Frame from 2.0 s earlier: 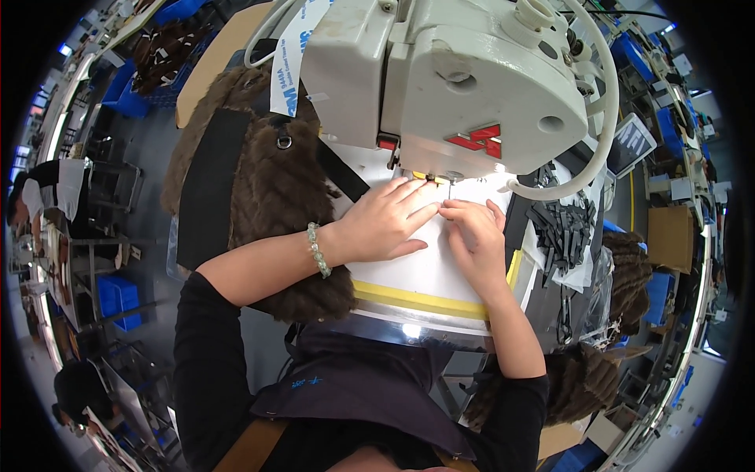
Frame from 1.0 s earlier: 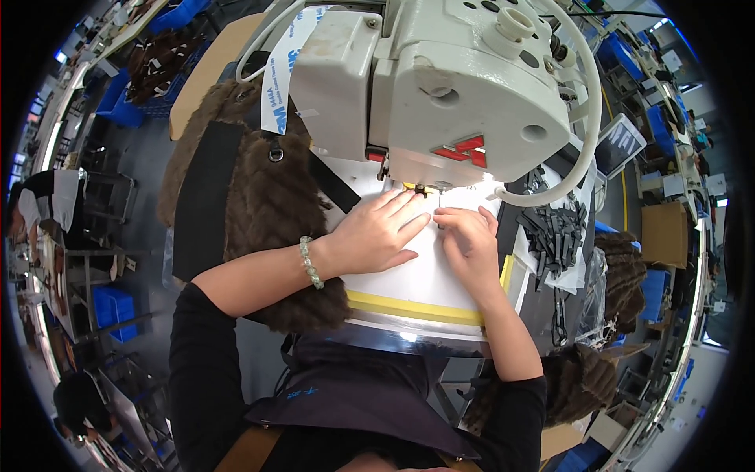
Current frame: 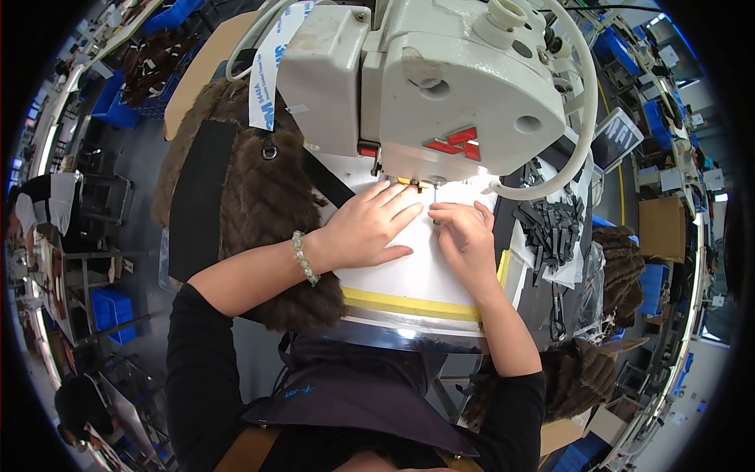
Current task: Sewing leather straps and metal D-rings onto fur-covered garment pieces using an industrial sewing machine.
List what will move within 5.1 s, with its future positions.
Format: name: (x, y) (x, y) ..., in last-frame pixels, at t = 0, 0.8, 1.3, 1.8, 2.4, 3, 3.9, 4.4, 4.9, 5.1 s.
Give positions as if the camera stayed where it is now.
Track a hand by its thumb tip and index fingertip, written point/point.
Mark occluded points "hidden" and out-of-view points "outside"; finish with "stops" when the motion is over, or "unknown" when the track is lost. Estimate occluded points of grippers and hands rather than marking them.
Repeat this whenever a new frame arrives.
brown fur panel with black backing: (198, 198) (198, 198) (198, 198) (198, 198) (198, 198) (198, 198) (207, 204) (260, 221) (399, 285) (413, 304)
left hand: (408, 252)/(420, 205) (409, 250)/(419, 204) (408, 249)/(421, 202) (406, 252)/(422, 206) (406, 256)/(418, 210) (401, 253)/(417, 226) (207, 235)/(168, 206) (300, 290)/(298, 282) (431, 324)/(439, 312) (398, 268)/(412, 256)
right hand: (444, 228)/(433, 217) (445, 228)/(434, 216) (444, 227)/(434, 215) (437, 225)/(431, 207) (434, 228)/(428, 212) (435, 226)/(434, 209) (443, 224)/(438, 217) (406, 246)/(389, 219) (440, 266)/(429, 240) (443, 278)/(442, 261)

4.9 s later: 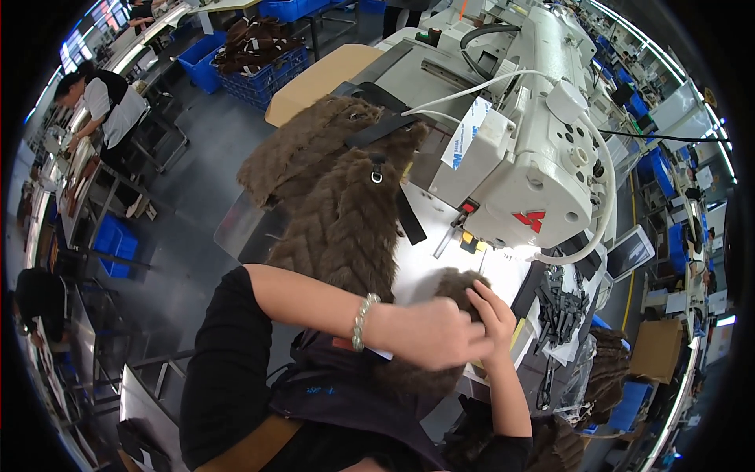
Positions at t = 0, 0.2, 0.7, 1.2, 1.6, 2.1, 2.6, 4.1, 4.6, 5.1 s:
brown fur panel with black backing: (439, 316) (439, 339) (439, 338) (430, 338) (424, 339) (424, 335) (424, 337) (432, 311) stops
left hand: (455, 354)/(466, 344) (436, 306)/(452, 300) (415, 316)/(446, 291) (433, 309)/(437, 296) (433, 312)/(440, 300) (433, 302)/(441, 293) (432, 310)/(437, 299) (435, 265)/(447, 261) (438, 261)/(446, 257) (438, 258)/(448, 255)
right hand: (470, 314)/(469, 290) (467, 326)/(471, 312) (450, 328)/(458, 318) (452, 327)/(458, 317) (451, 326)/(456, 322) (451, 327)/(456, 327) (451, 320)/(454, 314) (467, 287)/(473, 282) (468, 286)/(473, 281) (465, 286)/(469, 277)

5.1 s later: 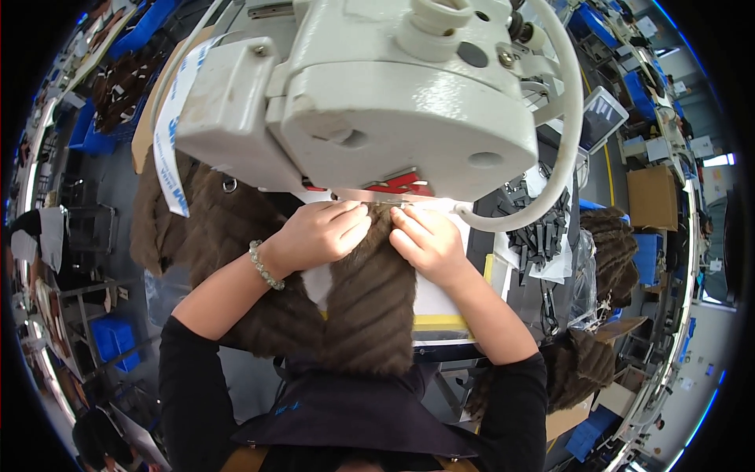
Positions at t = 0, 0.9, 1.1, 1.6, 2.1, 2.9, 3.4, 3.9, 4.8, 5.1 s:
left hand: (352, 228)/(362, 220) (353, 228)/(360, 219) (355, 226)/(359, 222) (359, 230)/(367, 211) (358, 229)/(356, 224) (355, 227)/(353, 224) (359, 225)/(356, 221) (360, 221)/(359, 219) (356, 218)/(361, 195) (351, 217)/(362, 193)
right hand: (401, 243)/(400, 233) (401, 238)/(402, 232) (400, 238)/(402, 232) (415, 228)/(408, 215) (421, 235)/(411, 215) (419, 229)/(407, 213) (422, 230)/(413, 214) (423, 230)/(415, 213) (420, 230)/(412, 211) (416, 225)/(407, 208)

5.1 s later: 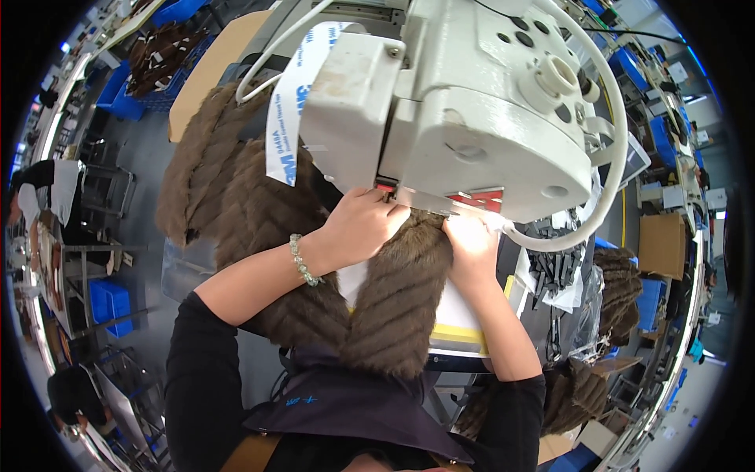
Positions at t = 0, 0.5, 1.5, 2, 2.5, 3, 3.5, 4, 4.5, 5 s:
brown fur panel with black backing: (400, 295) (399, 293) (391, 297) (379, 305) (376, 307) (383, 298) (394, 287) (393, 292) stops
small black leather strap: hidden hidden hidden hidden hidden hidden hidden hidden (546, 233) (497, 255)
left hand: (389, 221)/(403, 200) (376, 227)/(390, 213) (409, 250)/(420, 236) (414, 246)/(431, 228) (411, 244)/(435, 234) (414, 249)/(428, 239) (412, 265)/(438, 248) (411, 266)/(440, 249) (411, 266)/(439, 248) (419, 271)/(446, 254)
right hand: (446, 239)/(442, 221) (446, 242)/(444, 224) (428, 274)/(422, 253) (419, 299)/(408, 281) (413, 308)/(399, 290) (394, 324)/(373, 305) (406, 320)/(380, 309) (530, 239)/(537, 233) (548, 241)/(552, 228) (503, 249)/(505, 242)

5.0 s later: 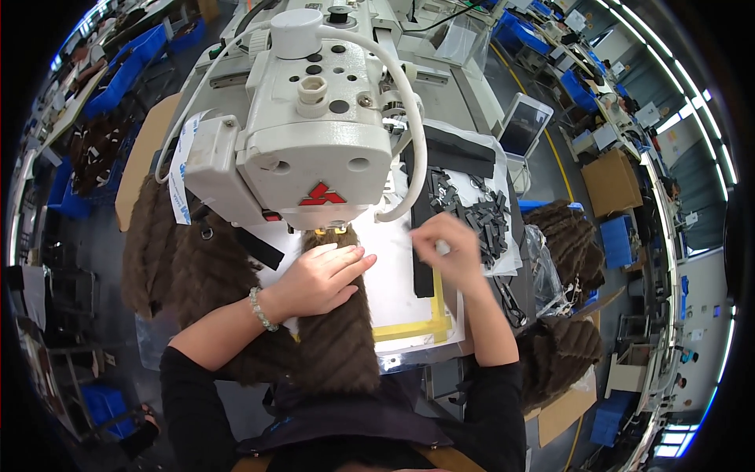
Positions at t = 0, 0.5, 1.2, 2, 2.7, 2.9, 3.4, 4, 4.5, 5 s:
small black leather strap: (415, 249) (353, 294) (366, 295) (365, 286) (367, 272) (355, 259) (360, 268) (359, 257) (347, 264) hidden
metal D-ring: hidden hidden hidden (472, 188) (396, 238) (368, 256) (366, 262) (360, 266) (349, 273) hidden
left hand: (349, 287)/(366, 263) (351, 297)/(354, 289) (350, 296)/(356, 292) (351, 291)/(353, 286) (354, 278)/(361, 273) (347, 270)/(345, 266) (344, 286)/(351, 278) (344, 289)/(355, 276) (342, 289)/(345, 283) (332, 266)/(333, 261)
right hand: (416, 242)/(413, 234) (375, 290)/(366, 288) (454, 200)/(450, 189) (473, 193)/(475, 182) (425, 217)/(427, 208) (374, 254)/(372, 241) (367, 269)/(366, 252) (366, 272)/(360, 263) (356, 278)/(351, 272) (346, 260)/(344, 247)

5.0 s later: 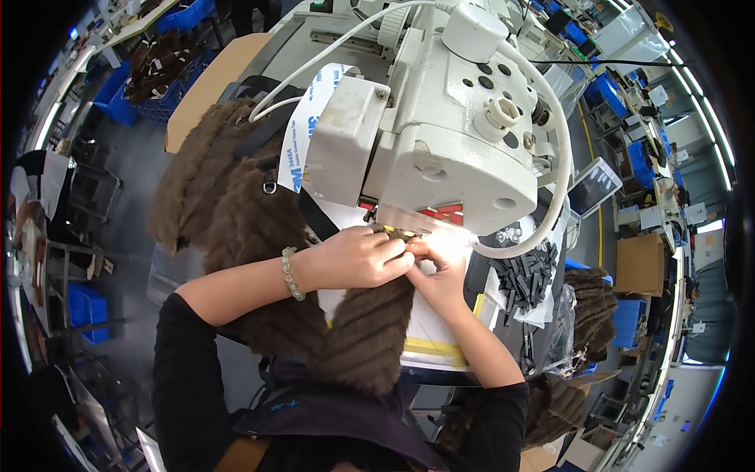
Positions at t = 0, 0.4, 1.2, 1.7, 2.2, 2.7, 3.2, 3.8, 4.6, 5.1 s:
small black leather strap: hidden hidden (399, 256) (410, 242) (400, 240) (394, 246) (418, 242) (409, 236) (400, 238) (400, 242)
metal D-ring: hidden hidden hidden hidden (401, 245) (393, 255) (417, 246) (408, 241) (400, 243) hidden
left hand: (388, 264)/(392, 259) (392, 265)/(392, 251) (390, 263)/(403, 252) (375, 260)/(373, 260) (380, 253)/(382, 231) (385, 247)/(384, 231) (386, 245)/(388, 235) (378, 243)/(385, 232) (384, 250)/(390, 233) (381, 247)/(378, 235)
right hand: (401, 261)/(404, 249) (395, 268)/(400, 256) (400, 263)/(403, 255) (414, 247)/(416, 240) (407, 248)/(405, 242) (401, 260)/(400, 253) (421, 249)/(425, 246) (414, 243)/(414, 237) (403, 245)/(403, 235) (402, 248)/(405, 238)

